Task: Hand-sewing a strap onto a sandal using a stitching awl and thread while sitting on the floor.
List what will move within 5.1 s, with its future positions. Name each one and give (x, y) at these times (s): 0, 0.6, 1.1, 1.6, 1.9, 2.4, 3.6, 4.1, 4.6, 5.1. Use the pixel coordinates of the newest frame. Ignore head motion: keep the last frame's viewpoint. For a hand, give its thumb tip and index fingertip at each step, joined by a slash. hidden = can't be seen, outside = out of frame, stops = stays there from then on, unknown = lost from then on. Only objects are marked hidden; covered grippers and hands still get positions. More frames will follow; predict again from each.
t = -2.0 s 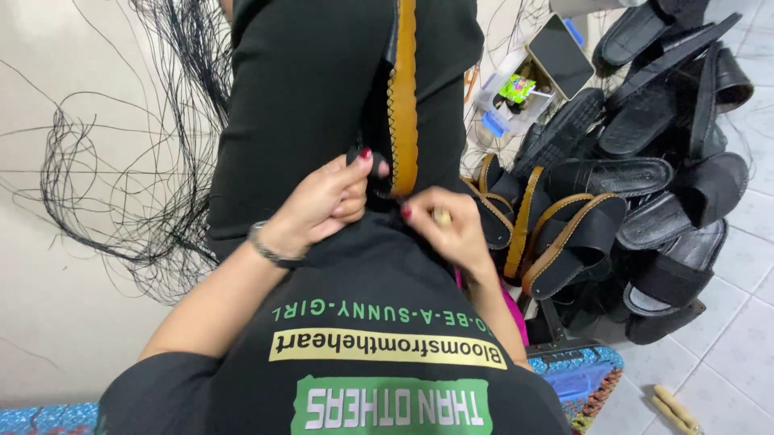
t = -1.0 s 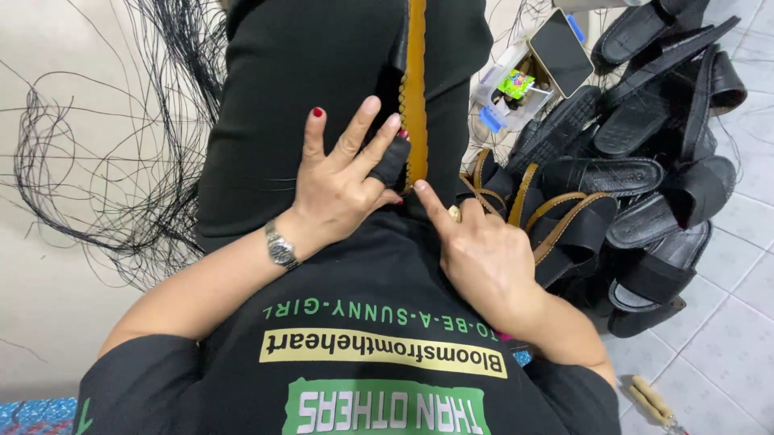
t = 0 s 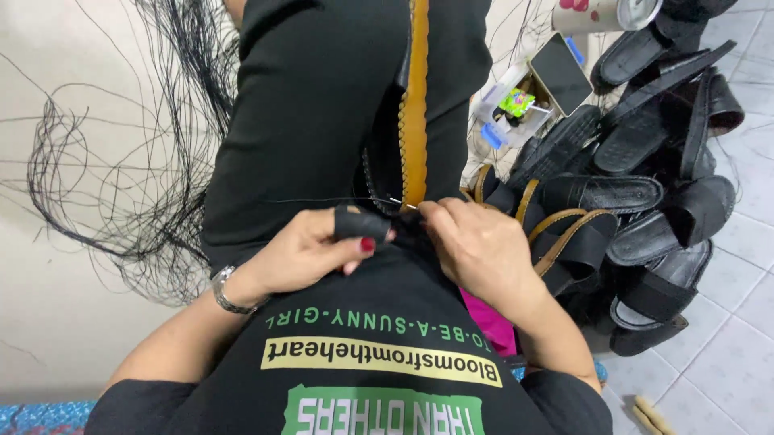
black slide sandal with tan sole: (406, 111) (428, 123) (412, 114) (414, 107) (407, 108) (398, 108) (381, 125) (379, 130) (378, 131) (389, 138)
wooden-handled stitching awl: (417, 209) (461, 232) (479, 236) (537, 202) (479, 233) (483, 209) (392, 234) (366, 239) (359, 241) (383, 240)
black sewing thread strand: (339, 199) (385, 210) (422, 218) (448, 205) (425, 219) (437, 202) (263, 199) (262, 204) (260, 204) (314, 235)
left hand: (368, 240)/(383, 229) (400, 244)/(393, 208) (403, 217)/(400, 168) (392, 222)/(360, 227) (402, 228)/(377, 203) (418, 210)/(377, 188) (355, 229)/(324, 238) (358, 234)/(328, 236) (350, 235)/(322, 228) (291, 252)/(259, 264)
right hand: (434, 222)/(424, 206) (501, 258)/(466, 225) (430, 239)/(432, 235) (494, 207)/(495, 201) (442, 232)/(441, 231) (469, 197)/(463, 189) (388, 240)/(356, 220) (360, 238)/(340, 214) (351, 234)/(325, 211) (378, 243)/(377, 221)

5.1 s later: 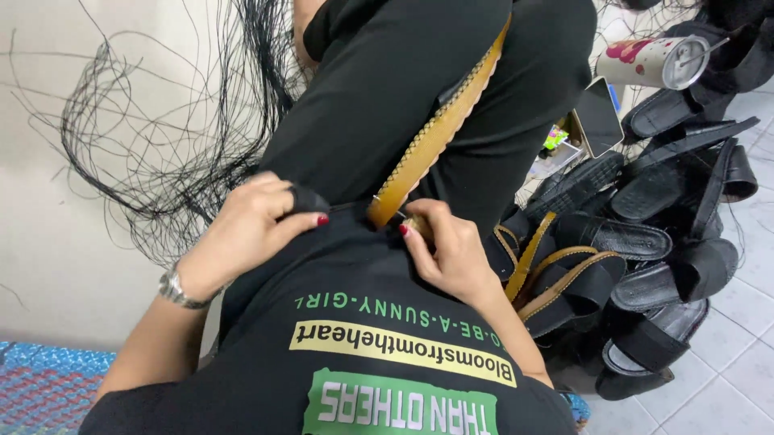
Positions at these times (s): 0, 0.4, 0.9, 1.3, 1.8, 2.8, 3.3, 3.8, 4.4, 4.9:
black slide sandal with tan sole: (440, 127) (438, 125) (434, 131) (440, 144) (425, 118) (414, 121) (416, 120) (417, 126) (417, 118) (427, 114)
wooden-handled stitching awl: (414, 224) (412, 220) (409, 223) (426, 236) (452, 227) (580, 259) (423, 231) (663, 328) (536, 224) (440, 213)
black sewing thread strand: (348, 207) (366, 200) (376, 203) (393, 204) (414, 206) (453, 226) (415, 212) (466, 252) (432, 196) (469, 188)
left hand: (324, 218)/(290, 224) (350, 214)/(359, 205) (383, 218)/(357, 205) (381, 219)/(357, 216) (371, 201)/(357, 210) (374, 202)/(360, 169) (388, 206)/(365, 179) (388, 204)/(386, 168) (125, 161)/(58, 166) (397, 205)/(365, 200)
right hand: (408, 226)/(412, 204) (404, 223)/(403, 208) (403, 224)/(401, 206) (430, 250)/(420, 220) (422, 223)/(425, 221) (569, 268)/(563, 231) (402, 239)/(412, 210) (718, 324)/(725, 313) (526, 231)/(533, 194) (431, 218)/(414, 189)

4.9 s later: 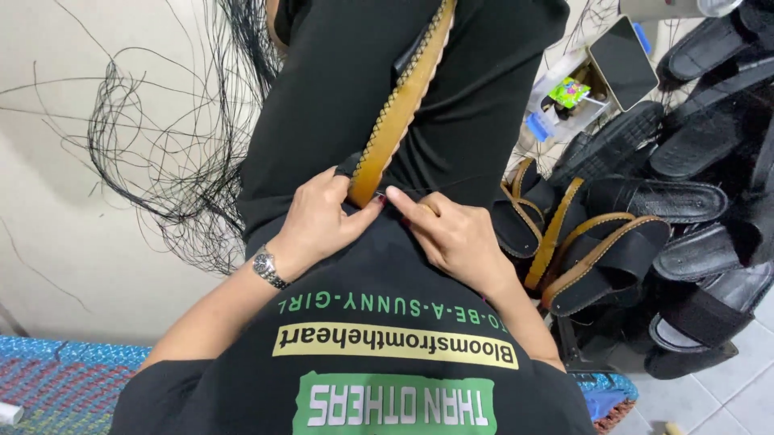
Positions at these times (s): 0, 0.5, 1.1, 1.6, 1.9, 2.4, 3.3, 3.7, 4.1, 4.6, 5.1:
black slide sandal with tan sole: (403, 103) (407, 99) (413, 100) (412, 96) (414, 101) (408, 110) (410, 111) (410, 110) (408, 115) (408, 127) (397, 113)
wooden-handled stitching awl: (423, 210) (418, 206) (392, 204) (383, 196) (380, 195) (388, 204) (383, 208) (380, 206) (380, 204) (387, 214) (429, 233)
black sewing thread strand: (441, 187) (441, 187) (441, 187) (441, 187) (393, 197) (313, 213) (330, 207) (412, 204) (419, 201) (419, 209) (406, 202)
left hand: (383, 203)/(350, 201) (383, 201)/(353, 201) (374, 203)/(353, 193) (375, 202)/(350, 190) (370, 206)/(351, 184) (300, 230)/(302, 221) (336, 225)/(334, 216) (362, 217)/(313, 231) (367, 213)/(320, 229) (369, 213)/(324, 225) (345, 202)/(319, 201)
right hand: (415, 215)/(393, 188) (409, 216)/(382, 187) (386, 205)/(371, 183) (381, 198)/(375, 168) (368, 199)/(367, 177) (376, 211)/(378, 194) (380, 214)/(374, 197) (377, 212)/(374, 194) (378, 213)/(377, 192) (383, 226)/(381, 201) (435, 260)/(421, 230)

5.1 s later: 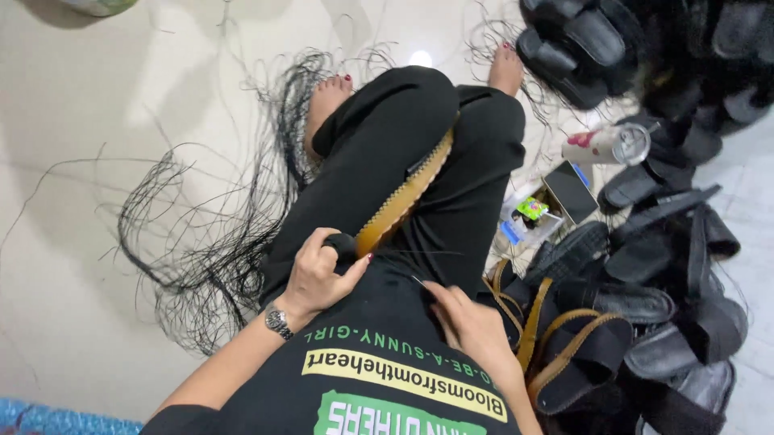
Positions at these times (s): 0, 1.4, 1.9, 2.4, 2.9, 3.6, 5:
black slide sandal with tan sole: (406, 196) (408, 192) (408, 192) (407, 186) (411, 187) (407, 183) (443, 191)
wooden-handled stitching awl: (429, 290) (416, 289) (417, 283) (447, 259) (421, 283) (431, 267) (466, 271)
black sewing thread strand: (417, 253) (427, 254) (427, 253) (411, 252) (416, 250) (395, 252) hidden
left hand: (362, 260)/(342, 257) (371, 257)/(340, 265) (370, 256)/(342, 264) (369, 253)/(341, 260) (374, 256)/(351, 228) (378, 260)/(355, 236) (430, 281)/(434, 231)
right hand: (434, 315)/(423, 287) (389, 290)/(391, 291) (389, 290)/(392, 292) (444, 270)/(440, 253) (414, 283)/(413, 272) (407, 257)/(434, 217) (436, 267)/(455, 232)

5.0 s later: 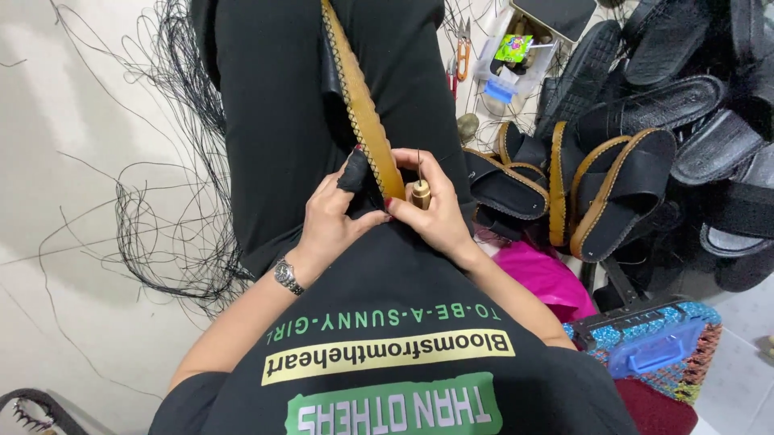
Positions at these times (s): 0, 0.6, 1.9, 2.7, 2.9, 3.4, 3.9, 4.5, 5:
black slide sandal with tan sole: (359, 106) (404, 128) (529, 206) (506, 167) (519, 142) (493, 189) (493, 189) (493, 189) hidden
wooden-handled stitching awl: (421, 191) (526, 189) hidden hidden hidden (526, 124) (533, 179) (384, 194) (551, 165)
left hand: (392, 215)/(368, 162) (328, 187)/(309, 151) (299, 192)/(296, 171) (279, 195)/(278, 182) (289, 202)/(287, 192) (219, 174)/(217, 181) (239, 169)/(234, 176) (336, 343)/(337, 347) (348, 322)/(344, 325)
right hand: (386, 203)/(391, 152) (474, 195)/(479, 140) (559, 260)/(569, 245) (510, 121)/(508, 117) (480, 118)/(485, 123) (509, 122)/(509, 105) (509, 169)/(499, 176) (367, 207)/(369, 210) (550, 123)/(539, 132)

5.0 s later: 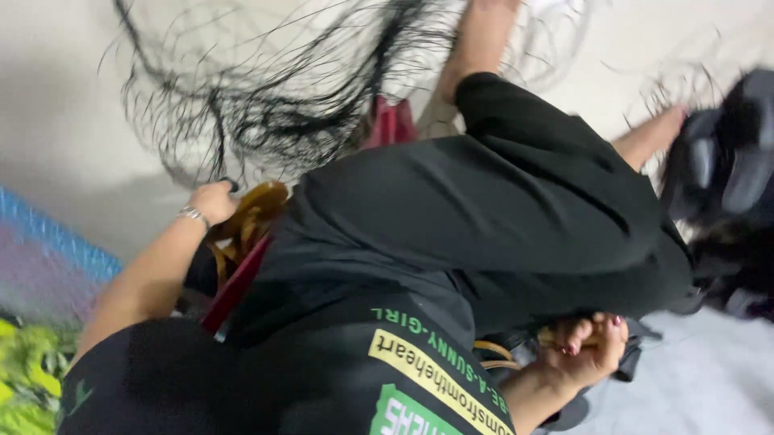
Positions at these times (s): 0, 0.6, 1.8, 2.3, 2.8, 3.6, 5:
wooden-handled stitching awl: (580, 342) (598, 333) (620, 300) (619, 349) (596, 297) (593, 246) (565, 252)
black slide sandal with tan sole: (256, 208) (263, 199) (253, 110) (594, 284) (652, 238) (642, 179) (641, 173)
left hand: (238, 202)/(227, 198) (281, 236)/(270, 218) (234, 93)/(200, 85) (662, 187)/(714, 148) (602, 266)/(597, 231) (504, 248)/(568, 199) (511, 250)/(579, 196)
right hand: (617, 326)/(607, 322) (625, 311)/(614, 315) (620, 273)/(612, 266) (585, 358)/(620, 286) (566, 267)/(605, 259) (567, 225)/(647, 210) (530, 242)/(599, 217)

